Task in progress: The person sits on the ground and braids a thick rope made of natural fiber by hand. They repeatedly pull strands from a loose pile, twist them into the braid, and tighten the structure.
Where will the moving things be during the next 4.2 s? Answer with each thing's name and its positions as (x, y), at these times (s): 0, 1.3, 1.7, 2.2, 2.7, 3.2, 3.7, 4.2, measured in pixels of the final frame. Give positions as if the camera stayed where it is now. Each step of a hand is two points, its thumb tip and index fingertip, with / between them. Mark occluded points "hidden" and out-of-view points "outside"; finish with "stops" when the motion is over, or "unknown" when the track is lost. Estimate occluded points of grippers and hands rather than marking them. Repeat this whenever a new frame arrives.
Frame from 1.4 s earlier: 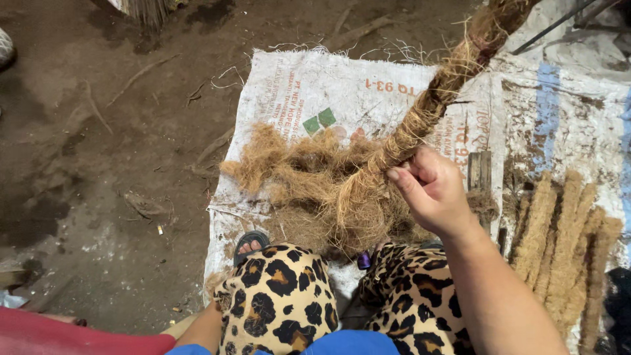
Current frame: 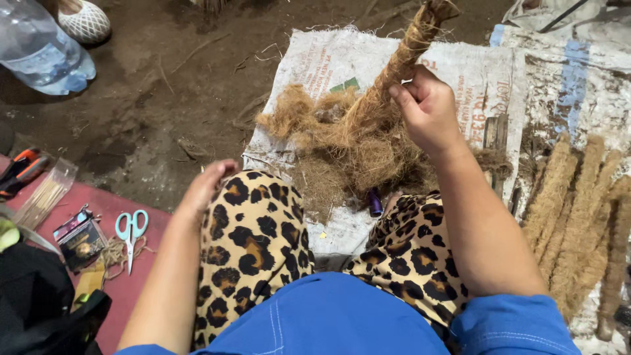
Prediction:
coconut fiber wrapped stick: (396, 67) (368, 53) (366, 44) (354, 26) (335, 30) (341, 34) (385, 42) (380, 29)
left hand: (225, 163)/(236, 161) (341, 109)/(354, 95) (350, 105)/(354, 92) (340, 103)/(336, 92) (326, 107)/(317, 87) (319, 102)/(336, 99) (318, 93)/(343, 132) (346, 112)/(352, 116)
right hand: (393, 89)/(395, 90) (365, 94)/(362, 78) (359, 97)/(362, 97) (347, 108)/(358, 119) (345, 103)/(363, 123) (340, 106)/(349, 118) (345, 124)/(350, 127) (350, 112)/(371, 113)

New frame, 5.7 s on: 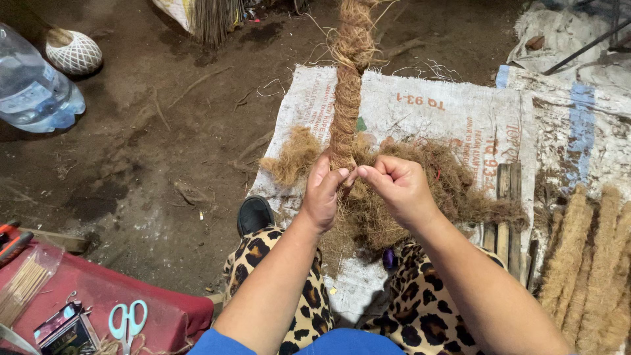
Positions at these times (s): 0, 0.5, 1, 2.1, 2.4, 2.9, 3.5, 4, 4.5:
coconut fiber wrapped stick: (349, 87) (366, 94) (414, 105) (360, 93) (357, 91) (360, 97) (398, 107) (410, 116) (407, 114)
left hand: (344, 171)/(348, 147) (323, 147)/(356, 178) (322, 154)/(359, 169) (359, 171)/(361, 166) (359, 169)/(355, 170) (357, 172)/(359, 173) (354, 193)/(365, 200) (344, 202)/(359, 219) (355, 196)/(380, 210)
right hand: (365, 171)/(388, 189) (356, 177)/(381, 188) (363, 191)/(367, 185) (370, 176)/(379, 182) (366, 169)/(380, 185) (369, 170)/(384, 183) (374, 190)/(383, 192) (370, 201)/(355, 192) (379, 191)/(399, 190)

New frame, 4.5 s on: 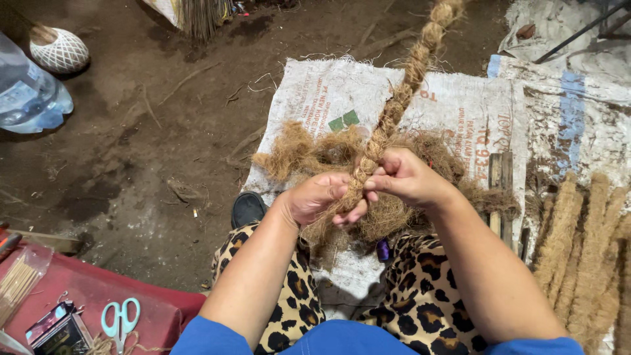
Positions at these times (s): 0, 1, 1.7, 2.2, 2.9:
coconut fiber wrapped stick: (396, 104) (379, 85) (361, 85) (372, 88) (413, 108)
left hand: (346, 186)/(372, 200) (355, 167)/(342, 174) (348, 167)/(353, 168) (350, 176)/(359, 173) (348, 202)/(364, 216)
right hand: (371, 181)/(390, 180) (365, 171)/(374, 175) (367, 165)/(383, 177) (365, 171)/(387, 176) (377, 198)/(356, 182)

